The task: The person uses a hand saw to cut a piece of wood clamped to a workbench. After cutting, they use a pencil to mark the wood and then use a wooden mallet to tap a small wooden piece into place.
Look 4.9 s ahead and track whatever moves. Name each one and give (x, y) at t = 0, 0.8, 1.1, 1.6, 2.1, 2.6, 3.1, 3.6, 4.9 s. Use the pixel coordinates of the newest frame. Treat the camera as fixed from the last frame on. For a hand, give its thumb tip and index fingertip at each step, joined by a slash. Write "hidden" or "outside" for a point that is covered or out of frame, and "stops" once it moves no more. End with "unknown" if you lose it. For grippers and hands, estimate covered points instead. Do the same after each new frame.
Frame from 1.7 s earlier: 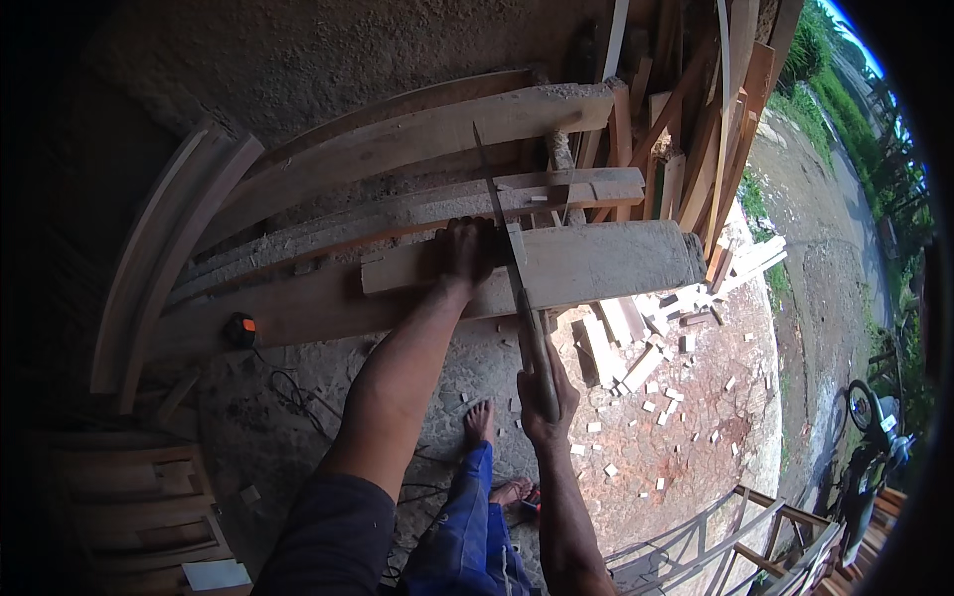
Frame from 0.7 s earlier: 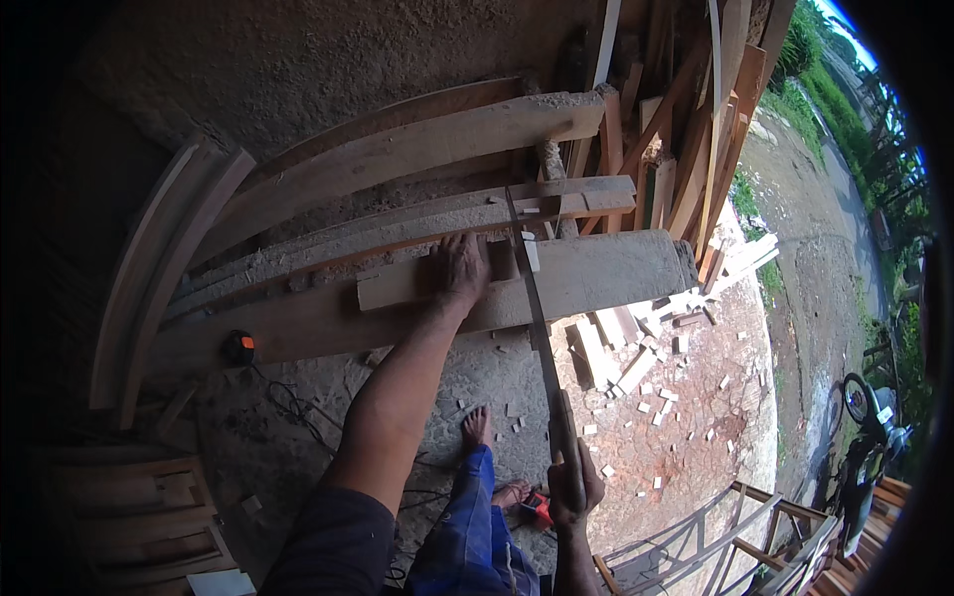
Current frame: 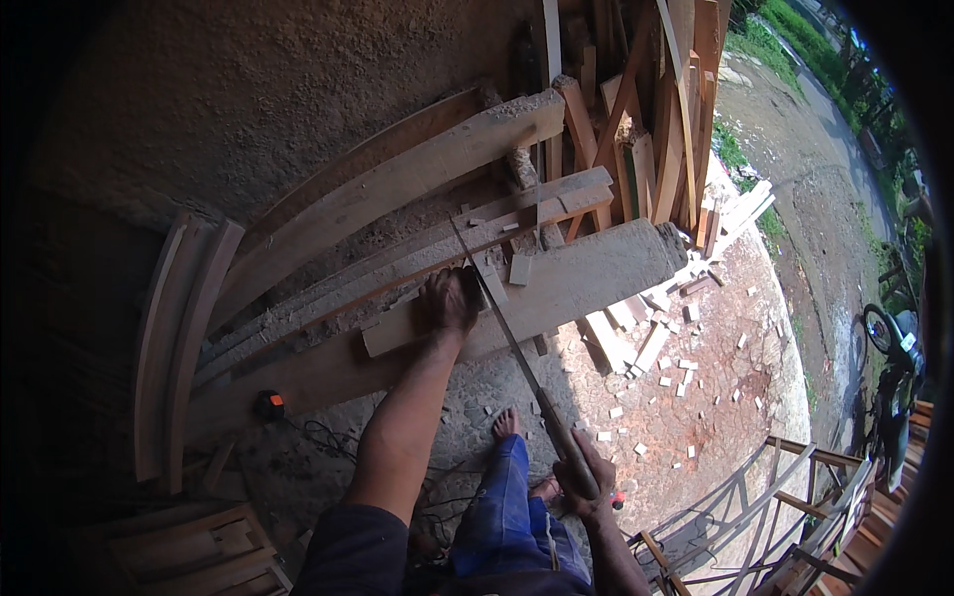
hand saw: (526, 370) (509, 311) (591, 329) (627, 368) (639, 406) (636, 418) (638, 410) (638, 414) (540, 390)
short wooden board: (428, 316) (419, 316) (432, 314) (462, 301) (440, 307) (429, 343) (431, 349) (436, 311) (436, 310)
left hand: (470, 279)/(461, 276) (470, 276)/(461, 283) (487, 280)/(477, 279) (565, 301)/(550, 262) (469, 324)/(470, 277) (405, 317)/(380, 300) (461, 388)/(467, 330) (473, 325)/(453, 279) (471, 271)/(461, 275)
right hand: (551, 468)/(571, 430) (533, 413)/(554, 368) (602, 464)/(635, 423) (619, 493)/(654, 462) (619, 504)/(658, 471) (614, 502)/(653, 471) (632, 495)/(662, 457) (638, 494)/(656, 464) (559, 488)/(586, 450)

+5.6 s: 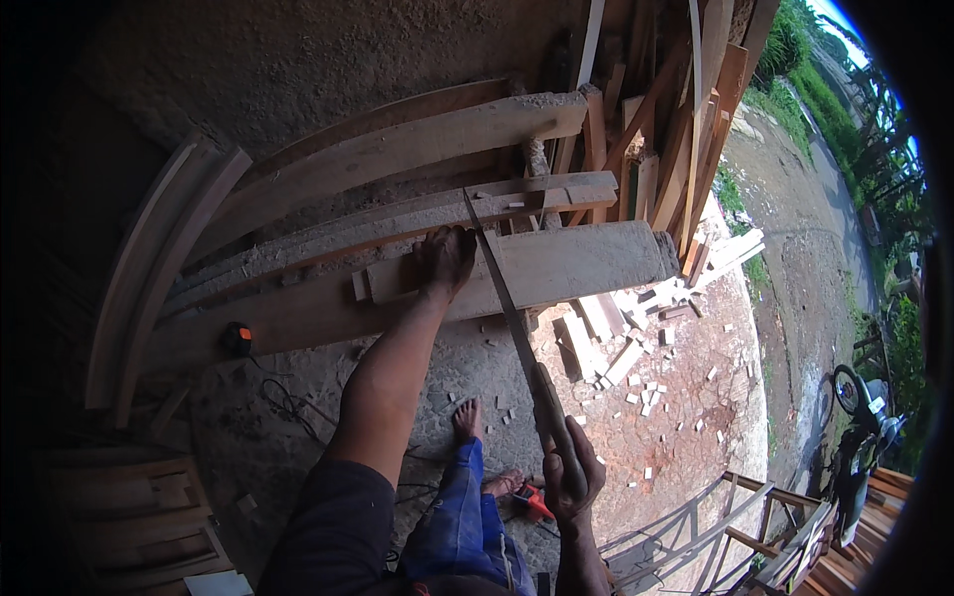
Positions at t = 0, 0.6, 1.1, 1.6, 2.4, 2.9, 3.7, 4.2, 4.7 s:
hand saw: (523, 346) (522, 344) (524, 347) (533, 379) (520, 351) (519, 361) (510, 324) (495, 282) (505, 295)
right hand: (551, 453)/(565, 423) (538, 448)/(567, 412) (540, 442)/(568, 406) (550, 493)/(579, 458) (536, 462)/(565, 426) (539, 473)/(565, 440) (509, 392)/(533, 361) (504, 353)/(529, 314) (516, 371)/(540, 332)

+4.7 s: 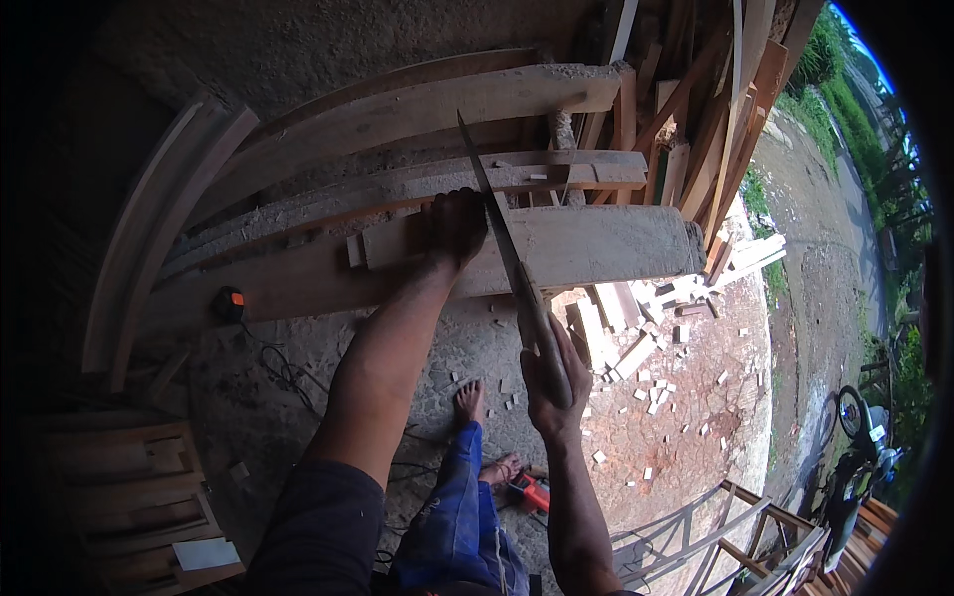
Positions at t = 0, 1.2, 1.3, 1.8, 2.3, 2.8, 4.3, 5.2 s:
hand saw: (516, 273) (519, 326) (527, 366) (523, 354) (522, 360) (519, 351) (515, 344) (593, 357)
short wooden board: (426, 237) (421, 239) (430, 234) (424, 237) (423, 240) (428, 239) (426, 240) (425, 257)
left hand: (476, 206)/(472, 212) (470, 209)/(467, 207) (472, 210)/(469, 207) (476, 210)/(470, 210) (472, 211)/(468, 212) (475, 215)/(475, 210) (475, 223)/(470, 211) (463, 230)/(447, 209)
right hand: (523, 360)/(553, 318) (534, 442)/(559, 414) (539, 495)/(565, 467) (531, 488)/(561, 456) (531, 489)/(557, 463) (523, 475)/(550, 448) (518, 472)/(547, 446) (565, 472)/(610, 441)

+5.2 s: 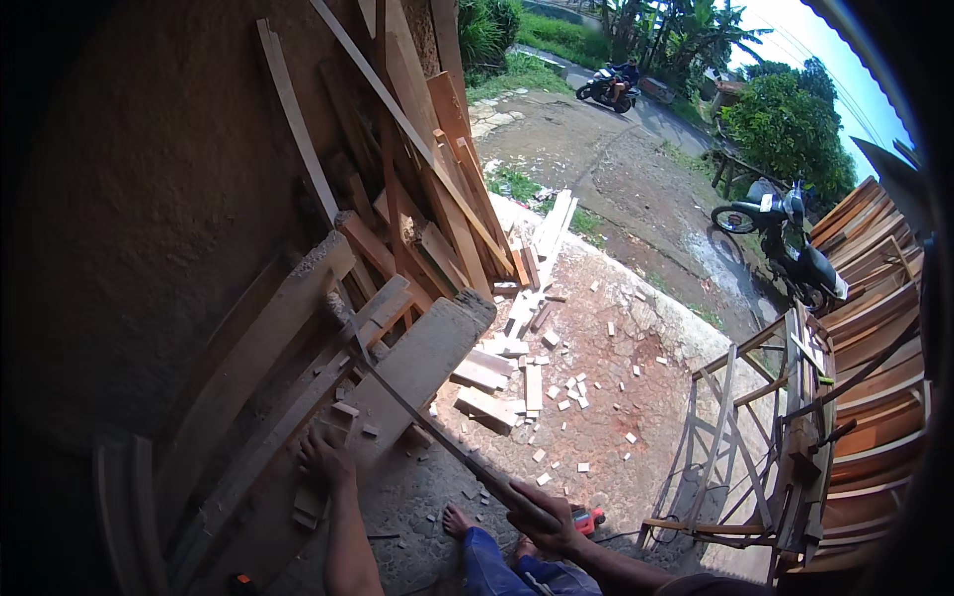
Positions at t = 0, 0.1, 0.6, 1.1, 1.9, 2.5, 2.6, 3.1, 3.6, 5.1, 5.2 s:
hand saw: (455, 450) (456, 435) (461, 440) (416, 459) (418, 492) (383, 467) (405, 485) (383, 490) (441, 504) (398, 440) (398, 442)
short wooden board: (324, 466) (339, 452) (362, 443) (320, 462) (325, 476) (328, 476) (325, 477) (318, 481) (329, 475) (321, 463) (323, 465)
left hand: (330, 432)/(311, 426) (347, 414)/(327, 409) (416, 430)/(370, 389) (349, 442)/(331, 427) (354, 451)/(335, 434) (351, 451)/(334, 433) (349, 454)/(331, 435) (343, 464)/(332, 447) (355, 457)/(339, 442) (342, 415)/(338, 421) (343, 415)/(338, 422)
right hand: (509, 522)/(514, 483) (508, 516)/(516, 476) (516, 519)/(522, 478) (497, 534)/(493, 493) (489, 549)/(480, 510) (439, 522)/(429, 482) (475, 541)/(466, 505) (447, 542)/(433, 507) (521, 561)/(510, 525) (465, 496)/(465, 459) (465, 497)/(465, 461)

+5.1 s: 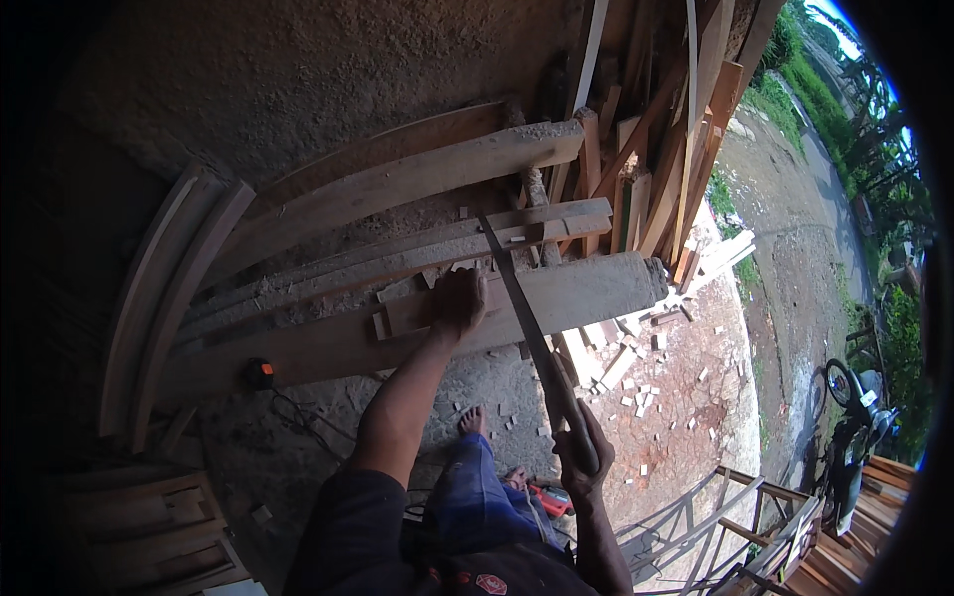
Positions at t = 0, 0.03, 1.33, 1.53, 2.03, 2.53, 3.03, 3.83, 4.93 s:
hand saw: (537, 346) (535, 348) (530, 370) (530, 372) (531, 373) (537, 389) (539, 365) (525, 360) (523, 350)
right hand: (558, 433)/(579, 402) (557, 434)/(578, 403) (551, 456)/(564, 429) (551, 457)/(563, 430) (551, 459)/(565, 431) (556, 473)/(571, 447) (551, 447)/(573, 420) (544, 442)/(558, 416) (532, 419)/(556, 387)

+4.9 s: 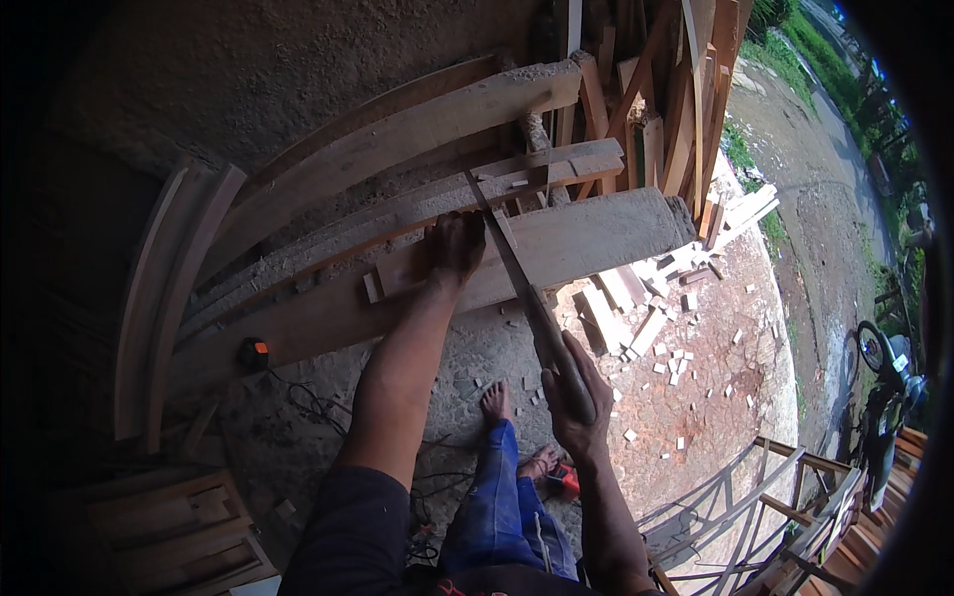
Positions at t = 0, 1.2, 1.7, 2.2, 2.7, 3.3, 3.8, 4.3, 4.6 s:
hand saw: (528, 298) (544, 350) (520, 289) (539, 354) (541, 356) (523, 275) (519, 268) (517, 268) (544, 367)
right hand: (545, 384)/(572, 342) (570, 457)/(591, 422) (539, 380)/(562, 335) (562, 452)/(586, 414) (563, 455)/(586, 420) (541, 380)/(561, 343) (534, 368)/(555, 330) (534, 362)/(550, 325) (564, 478)/(585, 448)

